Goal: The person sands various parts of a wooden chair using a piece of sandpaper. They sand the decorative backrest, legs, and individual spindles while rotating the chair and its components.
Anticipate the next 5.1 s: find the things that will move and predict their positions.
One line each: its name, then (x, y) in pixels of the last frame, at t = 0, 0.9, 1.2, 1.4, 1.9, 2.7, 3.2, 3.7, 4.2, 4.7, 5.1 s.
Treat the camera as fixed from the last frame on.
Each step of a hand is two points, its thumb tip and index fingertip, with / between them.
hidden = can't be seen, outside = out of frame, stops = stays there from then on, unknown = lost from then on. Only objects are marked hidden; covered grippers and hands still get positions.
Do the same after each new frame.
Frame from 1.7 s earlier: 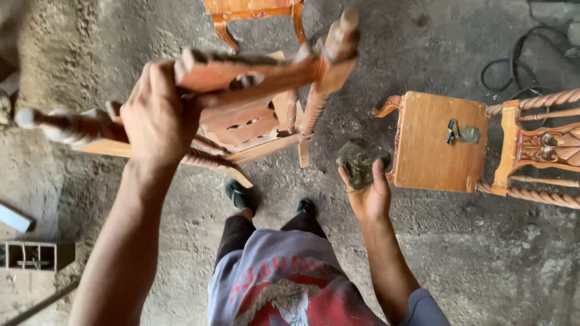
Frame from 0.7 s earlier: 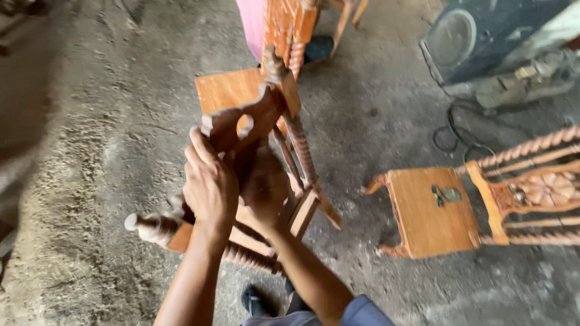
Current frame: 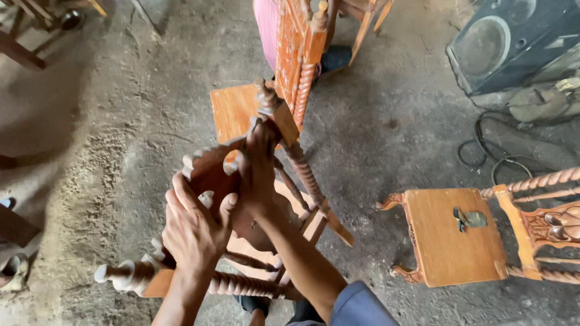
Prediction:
carved wooden chair with pale sanded seat: (254, 213) (238, 215) (233, 217) (234, 217) (230, 212) (228, 214) (232, 227) (230, 236) (229, 253) (226, 243) (220, 237)
folded gray-green sandpaper piece: hidden (294, 127) (283, 154) (273, 124) (278, 140) (283, 126) (304, 168) (337, 197) (246, 219) (284, 236) (307, 247)
left hand: (236, 196)/(174, 175) (219, 204)/(180, 184) (206, 194)/(171, 174) (205, 196)/(169, 175) (200, 192)/(164, 170) (209, 203)/(178, 181) (206, 200)/(176, 178) (191, 207)/(158, 186) (124, 298)/(134, 273) (109, 290)/(126, 266) (108, 249)/(104, 237)
right hand: (252, 160)/(254, 136) (273, 152)/(278, 131) (274, 166)/(278, 150) (268, 141)/(269, 133) (267, 131)/(279, 133) (278, 131)/(289, 138) (298, 161)/(305, 166) (329, 193)/(337, 191) (247, 225)/(250, 215) (198, 275)/(191, 267) (312, 247)/(312, 242)

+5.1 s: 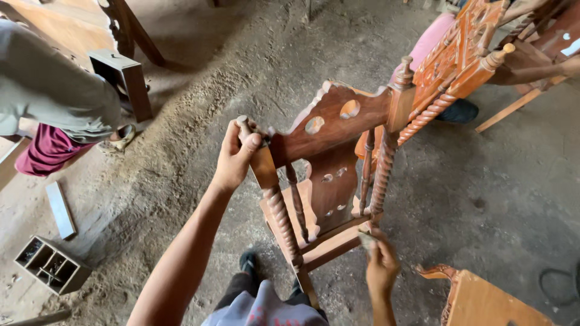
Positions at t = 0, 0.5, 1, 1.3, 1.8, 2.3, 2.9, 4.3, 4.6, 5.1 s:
carved wooden chair with pale sanded seat: (328, 177) (318, 171) (301, 164) (311, 162) (298, 155) (319, 176) (316, 185) (345, 258) (311, 282) (292, 301)
folded gray-green sandpaper piece: (367, 239) (347, 231) (255, 151) (258, 140) outside outside outside (546, 310) outside outside
left hand: (255, 133)/(253, 125) (236, 130)/(255, 126) (230, 128)/(248, 131) (225, 125)/(245, 123) (232, 119)/(225, 92) (264, 173)/(242, 144) (280, 193)/(265, 177) (306, 250)/(296, 237) (250, 284)/(242, 277) outside
right hand: (372, 242)/(373, 239) (348, 234)/(352, 234) (233, 171)/(241, 155) (224, 176)/(232, 160) outside outside outside outside/(545, 306) outside outside

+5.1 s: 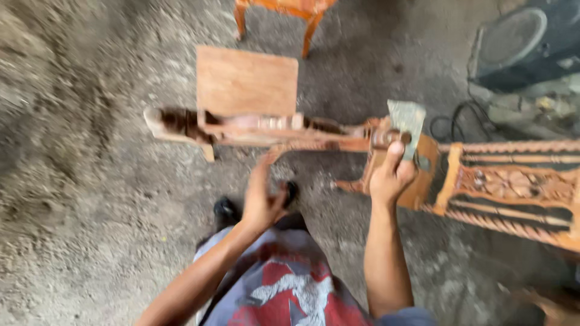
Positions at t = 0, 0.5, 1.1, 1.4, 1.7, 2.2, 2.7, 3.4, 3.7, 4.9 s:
carved wooden chair with pale sanded seat: (258, 122) (267, 125) (268, 130) (268, 130) (268, 130) (278, 126) (280, 127) (282, 118) (287, 116) hidden
folded gray-green sandpaper piece: (406, 125) (407, 123) (359, 184) (314, 167) (340, 149) (335, 160) (339, 147) (321, 159) (321, 151) (307, 149)
left hand: (280, 182)/(264, 156) (347, 179)/(350, 151) (357, 192)/(350, 172) (320, 174)/(316, 160) (343, 153)/(335, 141) (339, 162)/(337, 147) (343, 156)/(342, 143) (330, 164)/(323, 153) (325, 160)/(324, 149) (310, 154)/(309, 146)
right hand: (398, 146)/(391, 138) (402, 145)/(394, 151) (370, 182)/(361, 181) (406, 142)/(398, 143) (435, 142)/(403, 116) (430, 137)/(404, 122) (431, 134)/(403, 126) (439, 128)/(412, 113) (436, 129)/(411, 123) unknown

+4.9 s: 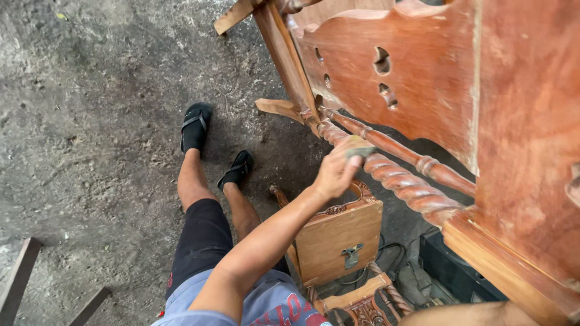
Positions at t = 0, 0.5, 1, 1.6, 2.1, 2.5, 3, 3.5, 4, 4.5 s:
carved wooden chair with pale sanded seat: hidden (390, 81) (396, 73) (371, 58) (371, 58) (371, 58) (371, 58) (371, 63) (380, 48) (463, 3)
folded gray-green sandpaper piece: (359, 149) (320, 130) (397, 193) (321, 245) (353, 256) (317, 316) (371, 189) (386, 146) (452, 187) (494, 83)
left hand: (354, 157)/(365, 148) (323, 131)/(323, 131) (391, 200)/(400, 180) (315, 240)/(315, 232) (348, 249)/(342, 243) (304, 260)/(300, 252) (521, 270)/outside outside outside outside

